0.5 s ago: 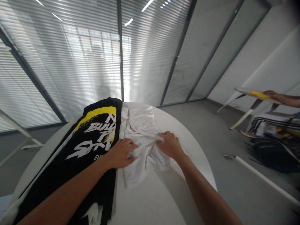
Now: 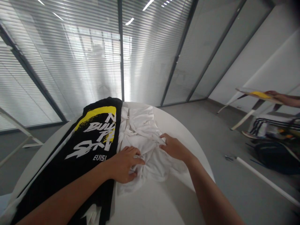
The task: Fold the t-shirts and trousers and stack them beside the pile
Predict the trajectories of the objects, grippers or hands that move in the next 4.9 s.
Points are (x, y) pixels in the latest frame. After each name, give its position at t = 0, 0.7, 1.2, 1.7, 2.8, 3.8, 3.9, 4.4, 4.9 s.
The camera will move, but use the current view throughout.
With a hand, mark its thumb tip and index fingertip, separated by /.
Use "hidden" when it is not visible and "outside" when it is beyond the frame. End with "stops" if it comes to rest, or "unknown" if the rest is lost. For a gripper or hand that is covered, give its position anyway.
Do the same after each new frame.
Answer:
white t-shirt: (142, 147) (143, 153) (141, 153) (140, 154) (139, 154) (138, 154) (138, 154) (138, 155) (140, 157)
left hand: (134, 175)/(146, 165) (142, 164)/(147, 165) (137, 150)/(135, 139) (137, 151)/(133, 132) (131, 146)/(136, 140) (129, 145)/(134, 140) (130, 147)/(134, 141) (126, 157)/(136, 144) (136, 175)/(140, 163)
right hand: (162, 145)/(160, 138) (154, 153)/(148, 146) (146, 174)/(142, 170) (156, 196)/(146, 177) (148, 152)/(150, 144) (156, 168)/(140, 140) (157, 167)/(141, 138) (160, 177)/(141, 148) (160, 187)/(145, 166)

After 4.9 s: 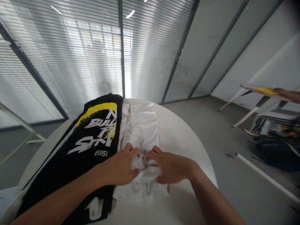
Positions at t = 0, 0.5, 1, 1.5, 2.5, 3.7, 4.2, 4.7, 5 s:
white t-shirt: (142, 153) (141, 154) (142, 155) (142, 158) (143, 159) (142, 162) (143, 163) stops
left hand: (137, 170)/(141, 159) (123, 167)/(139, 154) (124, 154)/(134, 149) (125, 197)/(144, 201) (132, 150)/(126, 153) (131, 154)/(130, 152) (131, 154)/(131, 155) (133, 150)/(126, 152) (128, 152)/(121, 156)
right hand: (161, 182)/(146, 161) (168, 173)/(148, 161) (167, 167)/(159, 161) (174, 184)/(169, 175) (172, 218)/(177, 209) (148, 158)/(142, 154) (149, 166)/(135, 154) (145, 162)/(136, 157) (146, 153)/(140, 145)

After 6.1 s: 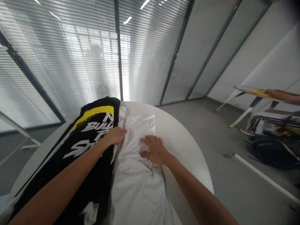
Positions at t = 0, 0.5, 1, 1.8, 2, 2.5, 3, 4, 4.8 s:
white t-shirt: (138, 167) (138, 162) (137, 157) (138, 151) (137, 153) (137, 155) (137, 156) (136, 159) (137, 159)
left hand: (127, 130)/(123, 138) (132, 125)/(130, 125) (133, 122)/(132, 120) (128, 117)/(128, 110) (128, 118)/(129, 109) (129, 121)/(130, 115) (124, 122)/(122, 120) (130, 125)/(127, 121) (131, 125)/(128, 119)
right hand: (141, 153)/(141, 140) (150, 134)/(147, 132) (150, 122)/(152, 119) (155, 116)/(158, 107) (154, 116)/(156, 108) (152, 121)/(152, 118) (155, 125)/(153, 125) (148, 133)/(145, 130) (149, 128)/(151, 125)

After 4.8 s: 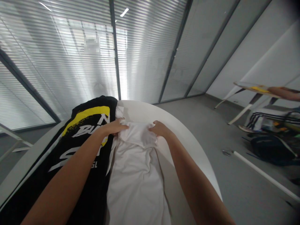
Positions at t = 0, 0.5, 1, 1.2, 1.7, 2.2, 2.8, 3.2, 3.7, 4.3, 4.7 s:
white t-shirt: (136, 167) (136, 167) (135, 164) (135, 163) (136, 159) (136, 159) (136, 164) stops
left hand: (129, 129)/(125, 121) (126, 126)/(125, 122) (126, 121)/(125, 116) (126, 120)/(125, 115) (121, 120)/(123, 113) (118, 123)/(122, 118) (123, 123)/(124, 125) (129, 133)/(127, 128) (124, 133)/(122, 128) (123, 131)/(120, 129) (121, 126)/(120, 125)
right hand: (149, 130)/(151, 127) (149, 125)/(149, 124) (148, 119)/(147, 118) (149, 117)/(148, 116) (150, 116)/(148, 115) (152, 122)/(149, 121) (149, 123)/(146, 124) (140, 131)/(140, 124) (152, 132)/(150, 130) (150, 125)/(152, 132) (155, 124)/(153, 126)

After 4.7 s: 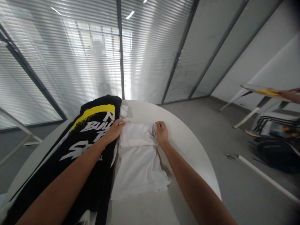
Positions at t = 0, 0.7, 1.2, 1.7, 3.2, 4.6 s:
white t-shirt: (138, 157) (138, 154) (137, 151) (138, 143) (141, 132) (142, 135)
left hand: (125, 123)/(124, 122) (128, 133)/(125, 127) (127, 146)/(126, 130) (128, 139)/(126, 122) (130, 148)/(128, 146) (131, 137)/(132, 136)
right hand: (157, 122)/(155, 124) (149, 128)/(153, 123) (149, 131)/(155, 125) (151, 129)/(156, 118) (154, 144)/(150, 136) (156, 148)/(157, 133)

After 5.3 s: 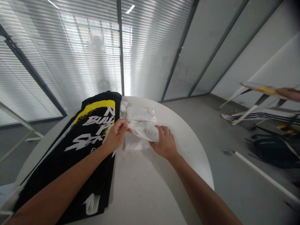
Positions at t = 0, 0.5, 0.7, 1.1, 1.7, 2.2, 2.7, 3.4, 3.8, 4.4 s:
white t-shirt: (140, 129) (140, 129) (139, 129) (141, 129) (140, 130) (140, 147) (139, 155) (140, 156) (140, 155) (140, 158)
left hand: (128, 124)/(129, 124) (126, 123)/(126, 122) (126, 124)/(125, 122) (125, 137)/(126, 138) (128, 148)/(130, 146) (130, 139)/(132, 139) (128, 133)/(128, 135) (126, 125)/(124, 123) (128, 124)/(126, 120) (130, 126)/(127, 126)
right hand: (152, 140)/(156, 127) (147, 142)/(152, 127) (147, 141)/(150, 127) (161, 141)/(156, 132) (158, 147)/(151, 139) (156, 138)/(151, 133) (156, 132)/(153, 125) (154, 132)/(155, 124) (154, 131)/(157, 120) (154, 130)/(156, 124)

